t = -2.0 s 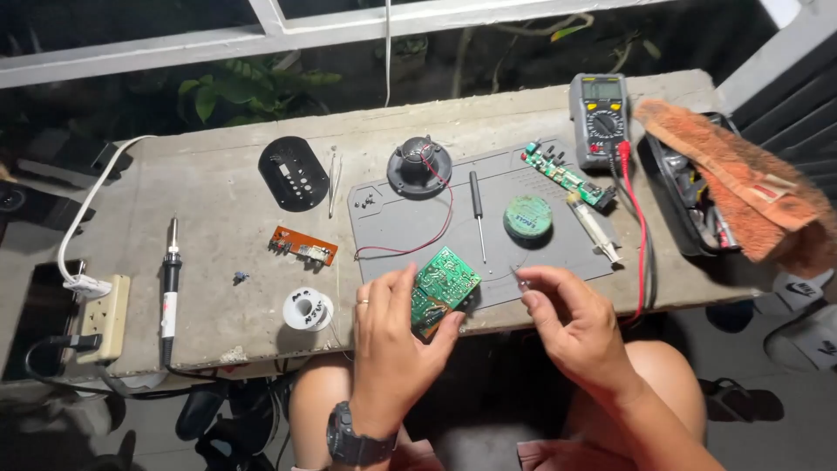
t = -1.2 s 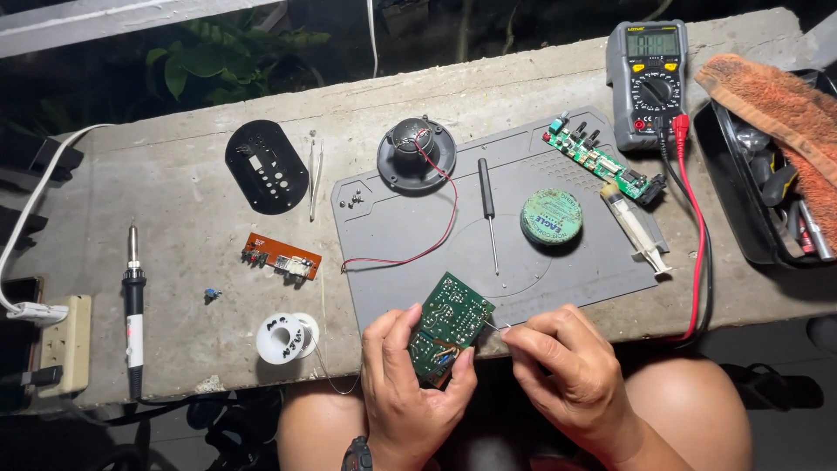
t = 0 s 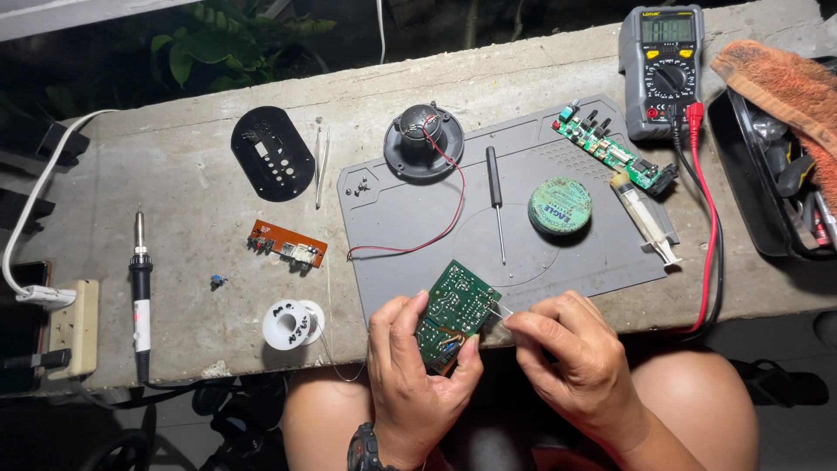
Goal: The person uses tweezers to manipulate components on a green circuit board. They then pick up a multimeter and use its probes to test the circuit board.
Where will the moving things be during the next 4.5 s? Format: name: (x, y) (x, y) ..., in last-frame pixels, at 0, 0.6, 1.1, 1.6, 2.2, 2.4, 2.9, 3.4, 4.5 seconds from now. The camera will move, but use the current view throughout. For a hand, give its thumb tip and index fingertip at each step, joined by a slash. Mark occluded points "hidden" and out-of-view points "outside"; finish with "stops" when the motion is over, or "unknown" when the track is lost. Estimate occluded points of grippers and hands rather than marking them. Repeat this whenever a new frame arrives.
metal tweezers: (515, 318) (590, 294) (586, 343) (583, 342) (573, 346) (564, 343) (568, 343) (564, 345) (562, 348)
left hand: (471, 334)/(420, 294) (463, 353)/(449, 291) stops
right hand: (519, 336)/(510, 321) (600, 315)/(602, 295) (567, 363)/(562, 332) (560, 358)/(566, 341) (545, 353)/(560, 340) (534, 349)/(549, 339) (538, 347)/(555, 339) (537, 348)/(552, 340) (538, 355)/(550, 346)

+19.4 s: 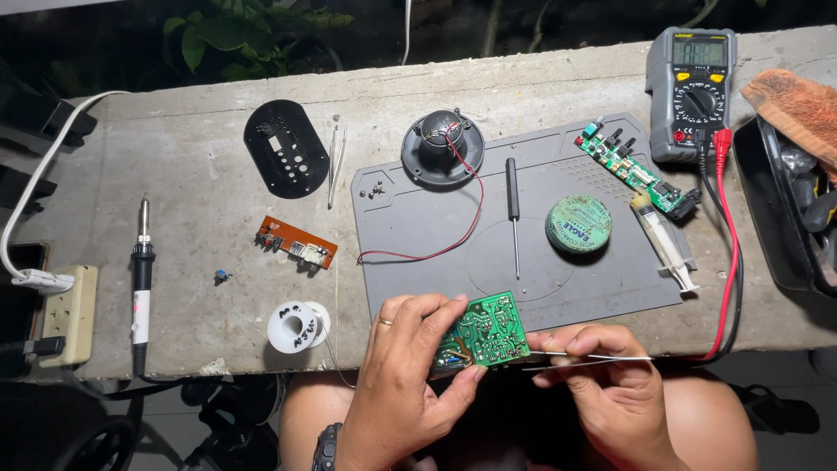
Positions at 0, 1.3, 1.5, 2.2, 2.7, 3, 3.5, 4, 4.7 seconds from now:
green rectangular circuit board: (479, 335) (479, 332) (480, 332) (483, 332) (483, 333) (480, 328) (449, 322) (428, 363) (447, 393)
metal tweezers: (588, 360) (580, 355) (582, 353) (583, 354) (581, 353) (584, 350) (625, 307) (562, 323) (581, 338)
left hand: (478, 364)/(464, 300) (481, 360)/(463, 299) (482, 360)/(464, 299) (483, 361)/(463, 301) (482, 361)/(464, 301) (481, 356)/(463, 297) (437, 349)/(438, 299) (388, 358)/(458, 350) (407, 384)/(480, 380)
right hand: (563, 364)/(574, 354) (556, 355)/(567, 350) (557, 352)/(569, 347) (558, 354)/(571, 349) (557, 354)/(568, 348) (559, 354)/(572, 345) (605, 331)/(598, 304) (536, 349)/(534, 324) (543, 355)/(548, 332)

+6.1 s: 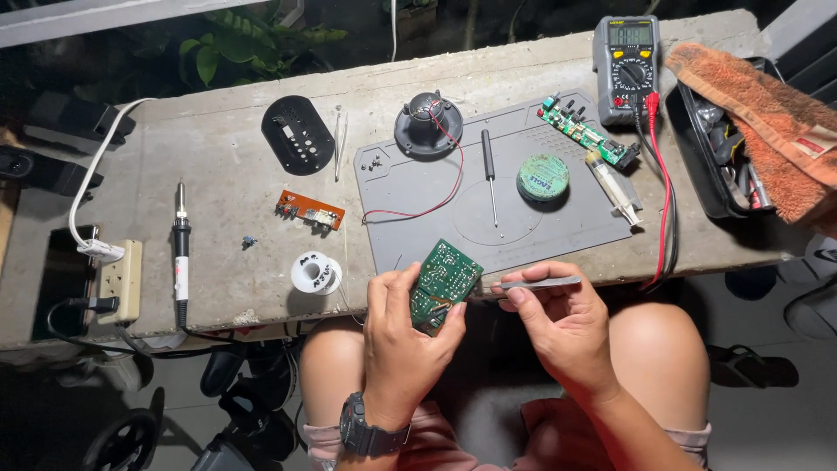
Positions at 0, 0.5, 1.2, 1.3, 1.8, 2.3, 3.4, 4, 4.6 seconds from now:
green rectangular circuit board: (442, 285) (442, 236) (448, 241) (448, 241) (448, 241) (448, 241) (448, 241) (456, 253) (469, 266)
metal tweezers: (536, 284) (612, 262) (805, 222) (803, 220) (779, 226) (820, 242) (687, 262) (562, 268) (561, 263)
orange towel: (766, 127) (766, 127) (766, 127) (766, 127) (752, 139) (738, 138) (771, 139) stops
left hand: (457, 306)/(416, 265) (456, 257)/(418, 224) (623, 262)/(619, 236) (679, 245)/(689, 229) (807, 210)/(813, 208) (770, 212)/(770, 206) (521, 312)/(516, 297) (466, 275)/(424, 235) (472, 284)/(442, 239)
right hand: (515, 291)/(524, 278) (586, 264)/(604, 250) (806, 239)/(811, 236) (805, 233)/(807, 233) (765, 229)/(776, 223) (834, 257)/(834, 243) (696, 283)/(697, 258) (558, 268)/(561, 255) (534, 268)/(543, 255)

